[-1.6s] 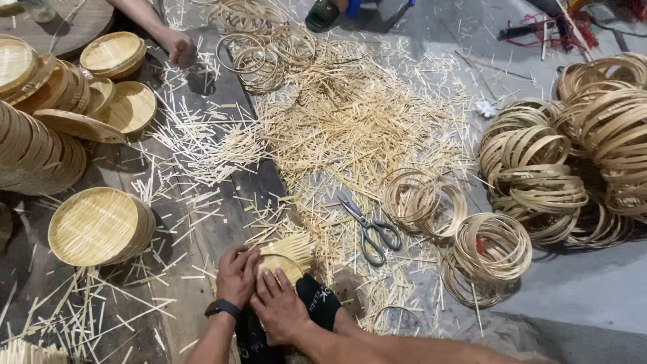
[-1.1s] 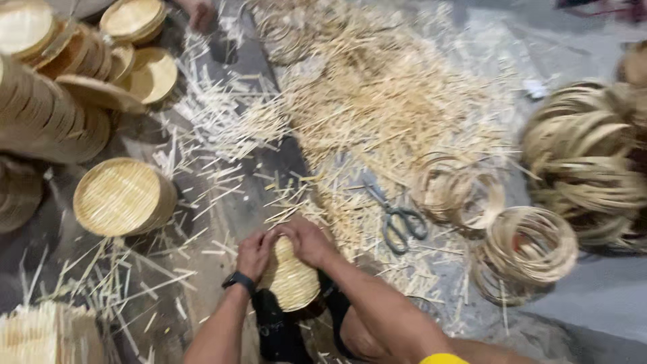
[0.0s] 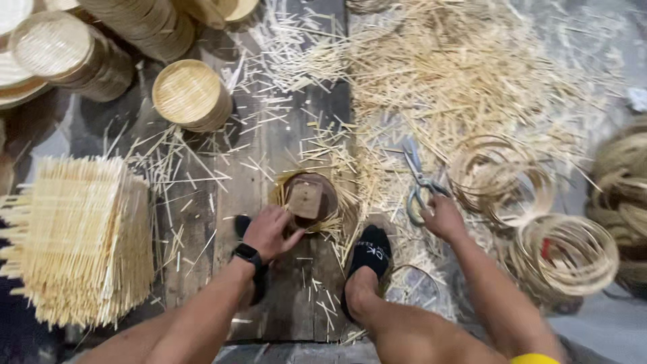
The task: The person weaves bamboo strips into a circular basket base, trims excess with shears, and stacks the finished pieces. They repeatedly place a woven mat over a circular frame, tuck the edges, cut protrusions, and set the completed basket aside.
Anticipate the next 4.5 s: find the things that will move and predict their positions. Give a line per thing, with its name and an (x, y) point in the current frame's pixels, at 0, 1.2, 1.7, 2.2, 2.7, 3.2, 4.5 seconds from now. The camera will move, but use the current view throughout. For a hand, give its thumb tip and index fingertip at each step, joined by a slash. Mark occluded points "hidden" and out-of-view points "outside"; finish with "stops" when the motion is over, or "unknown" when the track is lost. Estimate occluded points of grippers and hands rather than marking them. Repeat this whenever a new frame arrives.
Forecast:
large metal shears: (421, 183) (377, 193) (374, 191) (364, 186) (364, 190) (368, 190) (372, 195)
round wooden mold with block handle: (307, 199) (331, 201) (329, 201) (326, 198) (327, 205) (324, 204) (328, 210)
round woven bamboo basket: (307, 202) (327, 197) (326, 197) (321, 195) (324, 201) (321, 201) (324, 207)
left hand: (300, 232)/(291, 215) (338, 218)/(335, 180) (331, 220)/(347, 190) (334, 220)/(319, 174) (317, 226)/(333, 182) (325, 223)/(324, 179) (334, 232)/(337, 201)
right hand: (420, 211)/(431, 204) (386, 205)/(400, 196) (384, 201)/(397, 191) (373, 200)/(390, 184) (373, 204)/(389, 194) (375, 201)/(391, 192) (379, 206)/(392, 195)

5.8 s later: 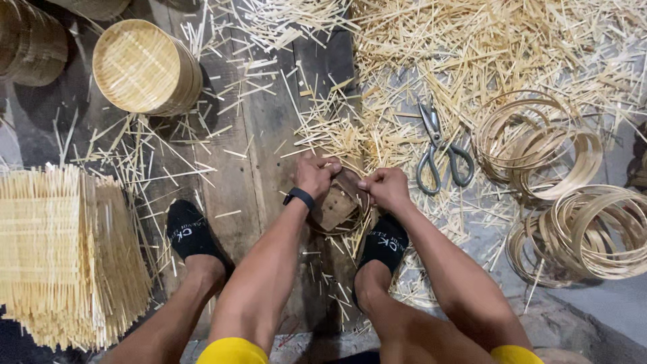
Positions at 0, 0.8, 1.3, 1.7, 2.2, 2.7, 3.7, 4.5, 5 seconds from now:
round wooden mold with block handle: (337, 202) (337, 202) (331, 188) (331, 189) (353, 195) (376, 192) (381, 203) (322, 179) (316, 174)
round woven bamboo basket: (338, 202) (336, 203) (331, 192) (325, 190) (310, 190) (278, 182) (134, 63) (129, 56) (129, 56)
woven bamboo mat: hidden hidden hidden hidden hidden hidden hidden (36, 262) (19, 247)
left hand: (337, 169)/(334, 163) (306, 198)/(298, 194) (322, 205)/(322, 203) (313, 201)/(303, 185) (282, 167)/(288, 176) (303, 215)/(305, 195) (170, 106)/(177, 101) (144, 185)/(107, 182) outside
right hand: (361, 185)/(366, 187) (367, 196)/(370, 198) (360, 204)/(361, 208) (359, 197)/(367, 189) (367, 199)/(364, 179) (392, 198)/(390, 178) (400, 208)/(401, 188) (361, 193)/(357, 200) (365, 194)/(358, 199)

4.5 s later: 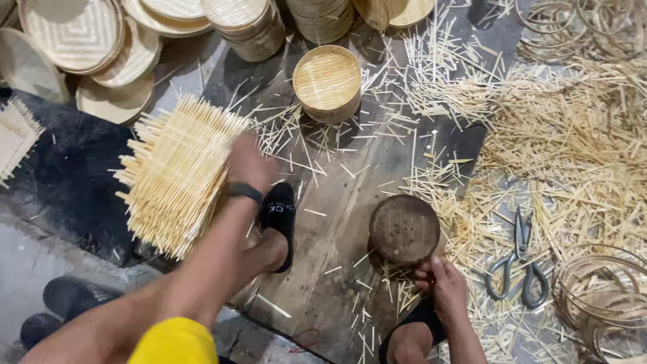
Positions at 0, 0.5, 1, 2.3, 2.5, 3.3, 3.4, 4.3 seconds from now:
woven bamboo mat: (182, 170) (183, 153) (404, 231) (413, 227) stops
thin bamboo hoop: hidden hidden hidden (612, 285) (630, 295) outside outside (466, 276)
left hand: (278, 158)/(256, 142) (176, 138)/(173, 131) (379, 256)/(398, 247) (362, 194)/(332, 160) (367, 188)/(341, 153) outside/(628, 345) (603, 311)/(574, 359) (442, 212)/(454, 243)
right hand: (436, 257)/(425, 261) (433, 261)/(423, 262) (462, 249)/(438, 243) (630, 300)/(632, 288) (625, 326)/(621, 313) outside outside (514, 273)/(518, 259)

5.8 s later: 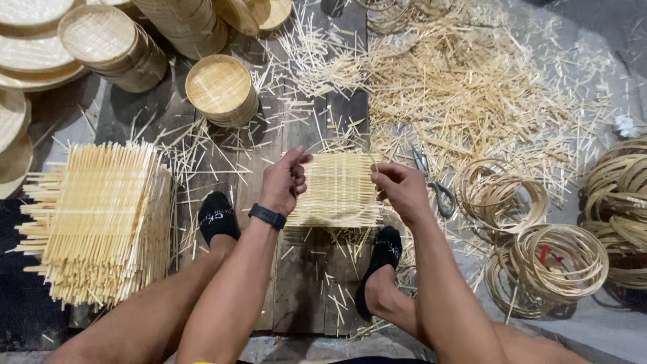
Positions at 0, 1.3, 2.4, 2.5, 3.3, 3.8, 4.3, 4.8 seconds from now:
woven bamboo mat: (336, 190) (336, 190) (344, 176) (343, 176) (333, 186) (331, 192) (329, 190) (332, 199)
thin bamboo hoop: (337, 190) (332, 197) (338, 189) (338, 190) (332, 192) (329, 196) (327, 195) (331, 203)
left hand: (300, 153)/(304, 163) (302, 191)/(298, 188) (331, 160)/(332, 156) (330, 161)/(331, 157) (328, 157)/(324, 165) (324, 163)/(318, 161) (303, 177)/(299, 178) (308, 177)/(302, 177)
right hand: (373, 175)/(372, 170) (360, 192)/(364, 189) (325, 211)/(323, 184) (323, 206)/(320, 184) (338, 161)/(338, 165) (333, 150)/(331, 174) (305, 164)/(316, 171) (316, 163)/(324, 165)

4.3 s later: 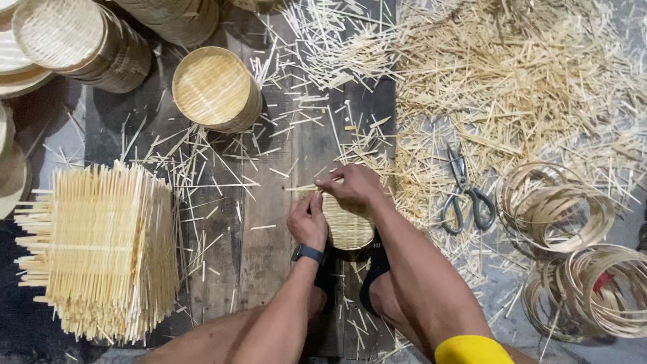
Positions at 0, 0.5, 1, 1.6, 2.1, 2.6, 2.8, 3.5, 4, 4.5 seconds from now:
large metal shears: (464, 189) (464, 189) (464, 189) (455, 185) (453, 226) (412, 208) stops
woven bamboo mat: (347, 217) (351, 224) (376, 225) (360, 217) (369, 212) (376, 217) (376, 217) (367, 217) (362, 222) (368, 222)
left hand: (317, 194)/(312, 192) (322, 192)/(316, 188) (358, 240)/(364, 232) (379, 231)/(346, 195) (377, 231)/(378, 194) (383, 237)/(366, 193) (380, 241)/(372, 195) (371, 239)/(369, 197) (360, 245)/(373, 204) (384, 249)/(365, 201)
right hand: (317, 184)/(332, 184) (330, 182)/(341, 178) (502, 240)/(516, 234) (452, 222)/(476, 208) (444, 244)/(455, 243) (429, 225)/(440, 216) (435, 219)/(444, 214) (427, 220)/(437, 213) (428, 225)/(440, 215) (432, 225)/(442, 214)

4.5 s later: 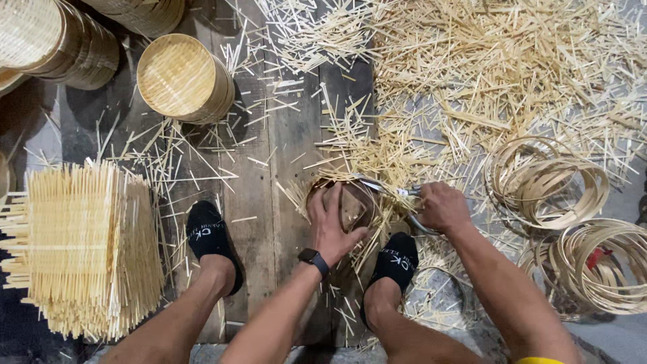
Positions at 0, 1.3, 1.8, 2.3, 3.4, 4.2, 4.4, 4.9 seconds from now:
large metal shears: (398, 192) (388, 188) (395, 188) (388, 194) (452, 175) (462, 177) stops
round wooden mold with block handle: (344, 205) (340, 205) (338, 207) (340, 207) (349, 208) (359, 221) stops
woven bamboo mat: (342, 203) (338, 204) (336, 207) (338, 207) (346, 208) (348, 215) (349, 223) (353, 223)
left hand: (360, 230)/(337, 181) (348, 228)/(342, 183) (341, 233)/(351, 191) (339, 230)/(358, 197) (356, 234)/(346, 188) (343, 176)/(336, 172) (357, 195)/(353, 188) (349, 188)/(345, 180)
right hand: (415, 206)/(425, 194) (408, 202)/(416, 188) (409, 205)/(420, 193) (395, 209)/(416, 190) (442, 199)/(474, 183) (372, 220)/(381, 215) (370, 213)/(374, 208) (371, 212)/(377, 213)

